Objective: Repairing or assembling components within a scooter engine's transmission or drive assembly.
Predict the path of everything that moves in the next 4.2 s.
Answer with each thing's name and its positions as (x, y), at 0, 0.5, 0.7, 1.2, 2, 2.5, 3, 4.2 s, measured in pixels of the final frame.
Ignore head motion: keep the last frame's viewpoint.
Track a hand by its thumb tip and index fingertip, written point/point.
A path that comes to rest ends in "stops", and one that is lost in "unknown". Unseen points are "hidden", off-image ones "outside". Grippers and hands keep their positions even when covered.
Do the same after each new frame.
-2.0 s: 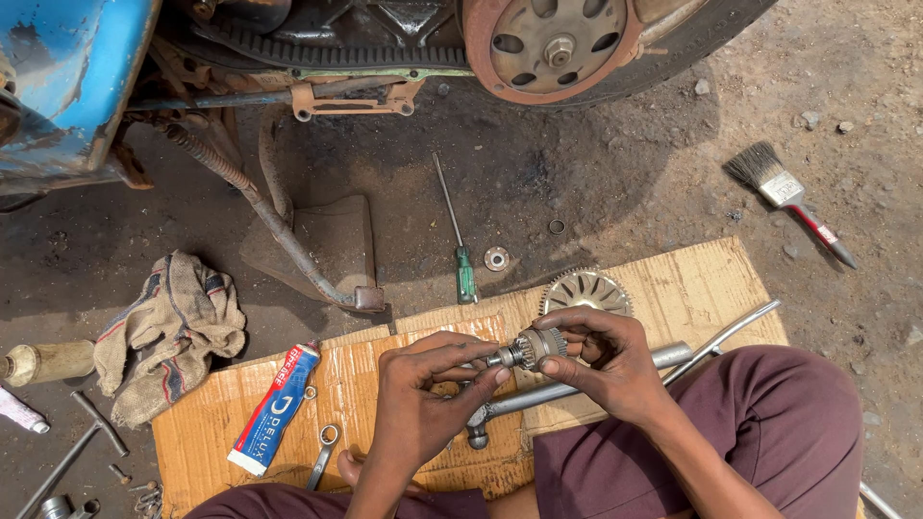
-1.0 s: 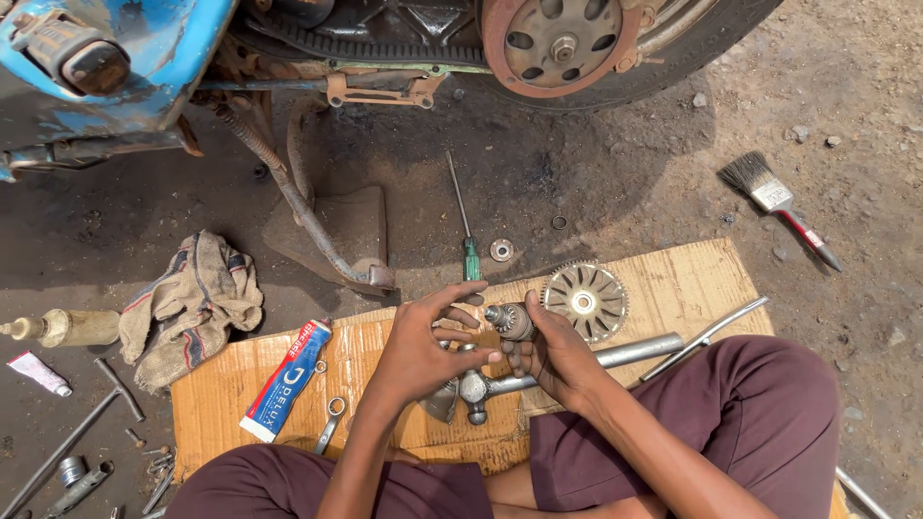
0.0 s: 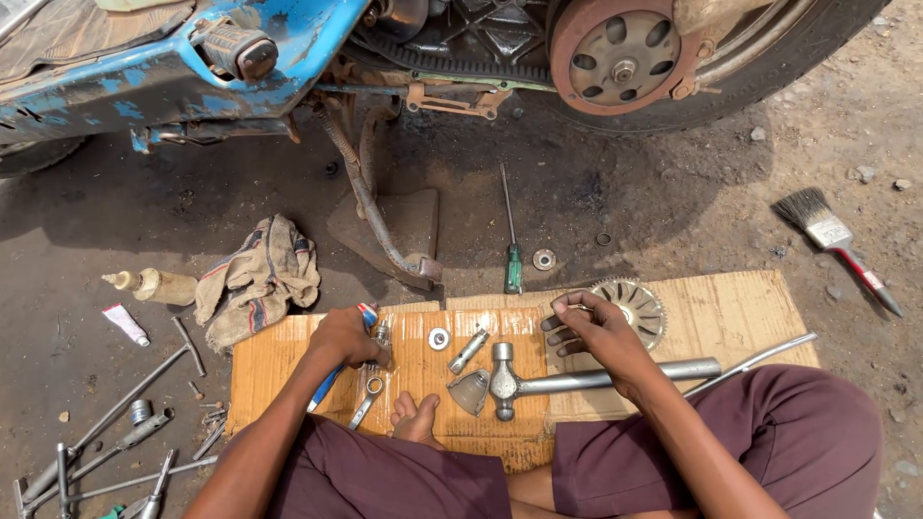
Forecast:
small metal starter pinion gear: (382, 340) (409, 365) (402, 361) stops
toothed finned variator plate: (626, 314) (626, 314) (626, 314) (626, 314) (619, 315) (616, 319) (614, 319) (457, 187)
red and blue Delux tube: (335, 368) (333, 352) (333, 352) (344, 348) (333, 316) stops
left hand: (388, 368)/(363, 353) (405, 384)/(372, 368) (344, 346)/(323, 337) (374, 335)/(347, 309) (462, 315)/(454, 301) (398, 135)/(385, 122) (377, 27)/(347, 17) (443, 179)/(434, 163)
right hand: (558, 307)/(553, 310) (552, 312)/(548, 312) (558, 311)/(556, 307) (478, 426)/(450, 374) (645, 314)/(676, 279) (634, 307)/(662, 290) (637, 307)/(662, 292) (489, 162)/(501, 154)

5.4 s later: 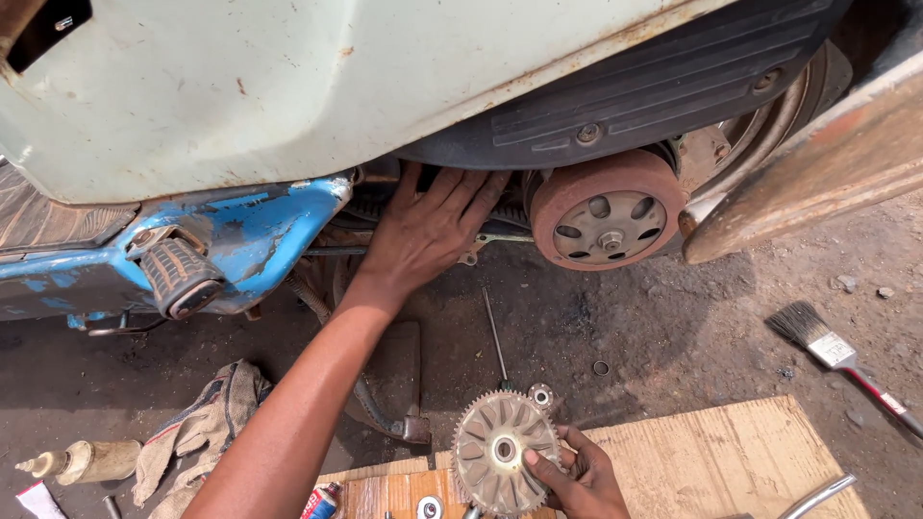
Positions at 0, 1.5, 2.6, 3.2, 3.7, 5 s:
toothed finned variator plate: (505, 450) (341, 233) (360, 201) (357, 197) (357, 197) hidden
black ribbed drive belt: (502, 215) (434, 174) hidden hidden hidden hidden
left hand: (477, 221)/(495, 165) (492, 206)/(494, 165) (496, 200)/(499, 170) stops
right hand: (531, 446)/(544, 432) (381, 242)/(381, 191) (374, 216)/(377, 168) (363, 208)/(368, 179) (372, 217)/(375, 189) (357, 220)/(355, 185)

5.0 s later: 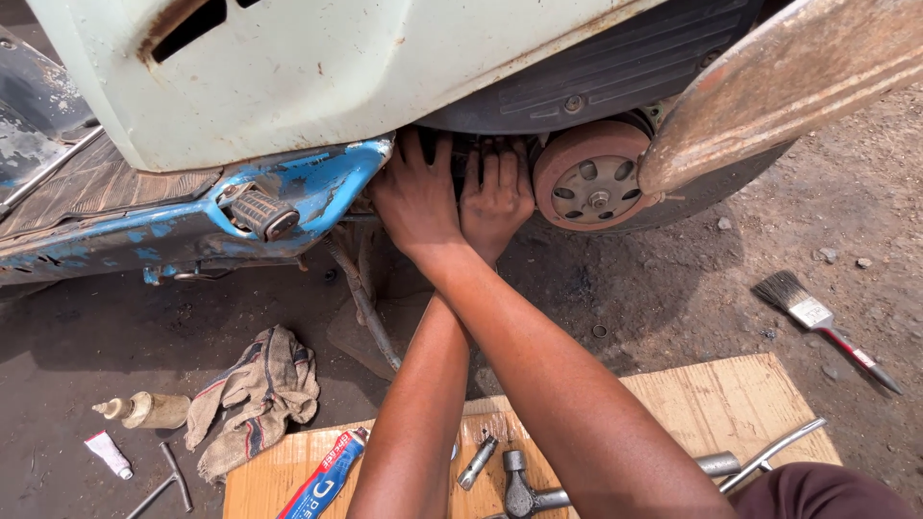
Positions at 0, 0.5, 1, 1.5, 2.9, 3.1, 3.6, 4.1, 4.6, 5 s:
black ribbed drive belt: hidden (445, 174) (498, 191) (498, 191) (498, 191) (498, 191) (440, 196) (437, 197) (446, 192) (458, 171)
left hand: (510, 173)/(511, 145) (514, 174)/(517, 137) (464, 191)/(463, 146) (350, 194)/(325, 192) (370, 184)/(349, 179) (368, 182)/(354, 184) (320, 209)/(328, 175) (318, 209)/(330, 173) (332, 200)/(340, 169) (322, 195)/(338, 170)
right hand: (388, 188)/(387, 158) (576, 412)/(577, 389) (521, 407)/(519, 388) (389, 170)/(409, 127) (399, 182)/(416, 152) (400, 186)/(416, 153) (492, 118)/(475, 127) (485, 133)/(489, 152) (476, 126)/(491, 158) (484, 129)/(477, 135)

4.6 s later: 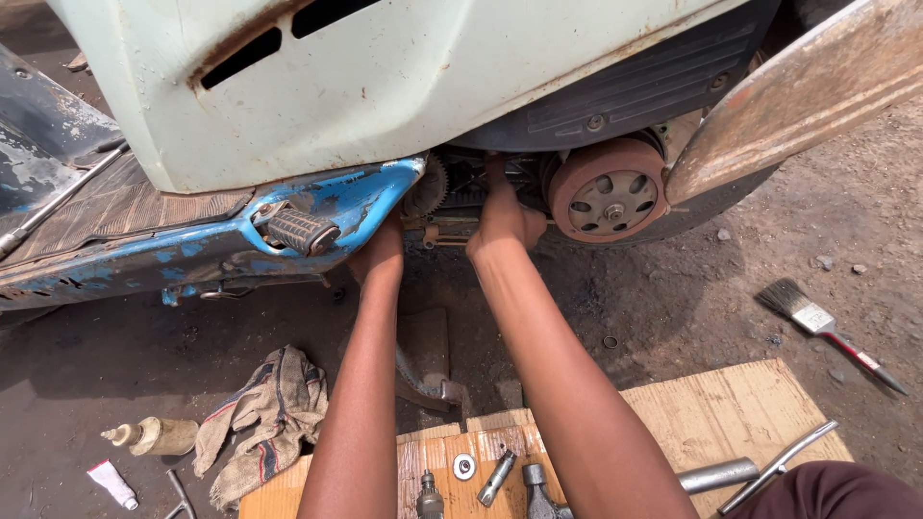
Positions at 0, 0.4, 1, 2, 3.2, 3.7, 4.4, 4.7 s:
black ribbed drive belt: (461, 209) (470, 188) (468, 171) (469, 175) (475, 176) stops
left hand: (343, 217)/(352, 187) (336, 212)/(352, 187) (447, 180)/(387, 185) (447, 179)/(392, 178) (454, 192)/(395, 188) (443, 162)/(377, 182) (437, 203)/(396, 190) (425, 212)/(400, 185)
right hand: (494, 145)/(505, 176) (497, 148)/(489, 154) (497, 154)/(504, 167) (500, 155)/(488, 170) (507, 151)/(498, 159) (503, 157)/(494, 163) stops

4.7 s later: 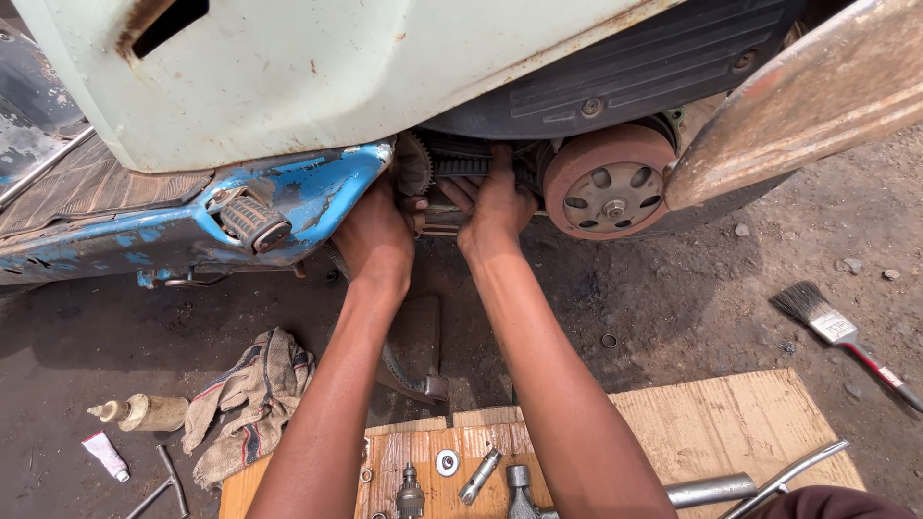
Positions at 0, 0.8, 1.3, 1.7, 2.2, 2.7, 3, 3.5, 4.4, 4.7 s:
steel ball-peen hammer: (526, 502) (526, 502) (526, 502) (526, 502) (526, 502) (526, 502) (526, 502) (526, 502) outside (644, 510)
tubular metal socket: (480, 474) (480, 474) (480, 474) (480, 474) (480, 474) (480, 474) (480, 474) (480, 474) (486, 460) (499, 434)
black ribbed drive belt: (464, 166) (465, 164) (467, 162) (466, 162) (465, 165) (485, 192) stops
left hand: (408, 200)/(381, 171) (439, 159)/(349, 163) (436, 170)/(381, 168) (424, 202)/(391, 155) (421, 204)/(388, 150) (422, 212)/(389, 154) (424, 329)/(399, 286) (394, 476)/(373, 465) (492, 487)/(476, 475) (495, 451)/(486, 437)
right hand: (500, 142)/(482, 153) (501, 140)/(478, 150) (502, 137)/(477, 148) (515, 132)/(480, 150) (512, 135)/(484, 155) (510, 185)/(475, 212) (589, 433)/(568, 429) (567, 484)/(560, 455) outside/(556, 488) (588, 468)/(592, 440)

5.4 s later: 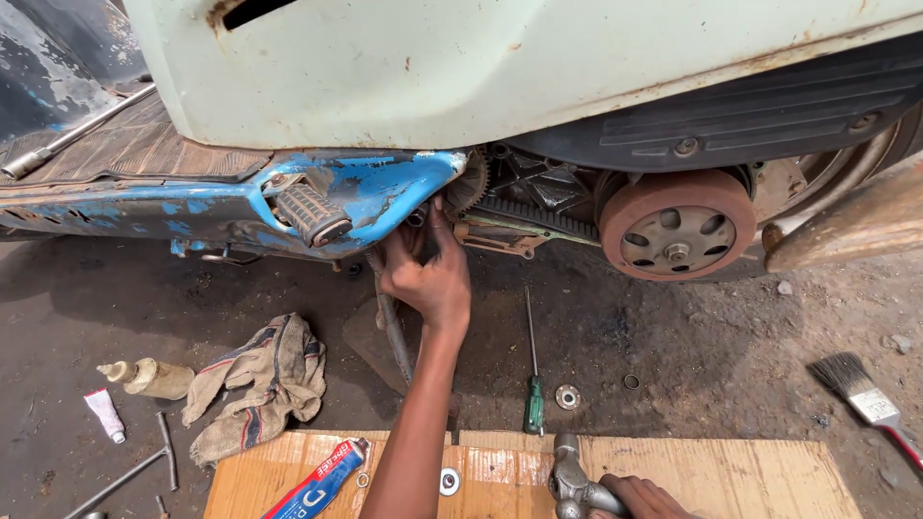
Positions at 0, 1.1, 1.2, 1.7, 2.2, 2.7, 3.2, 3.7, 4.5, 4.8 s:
steel ball-peen hammer: (603, 497) (508, 324) (507, 309) (523, 291) (499, 309) (497, 349) (501, 351) (506, 293) (511, 305) (502, 346)
tubular metal socket: (417, 218) hidden hidden hidden (425, 226) (420, 232) (425, 238) hidden hidden (419, 225)
left hand: (428, 204)/(407, 197) (438, 235)/(417, 220) (438, 238)/(419, 222) (438, 231)/(420, 214) (439, 227)/(423, 217) (433, 229)/(411, 213) (435, 236)/(416, 220) (430, 217)/(414, 202) (432, 217)/(405, 200) (427, 232)/(416, 207)
right hand: (594, 506)/(603, 473) (442, 333)/(426, 285) (436, 325)/(417, 281) (457, 294)/(443, 249) (435, 317)/(417, 274) (430, 361)/(410, 318) (441, 353)/(414, 318) (437, 328)/(409, 305) (443, 326)/(416, 301) (433, 358)/(412, 316)

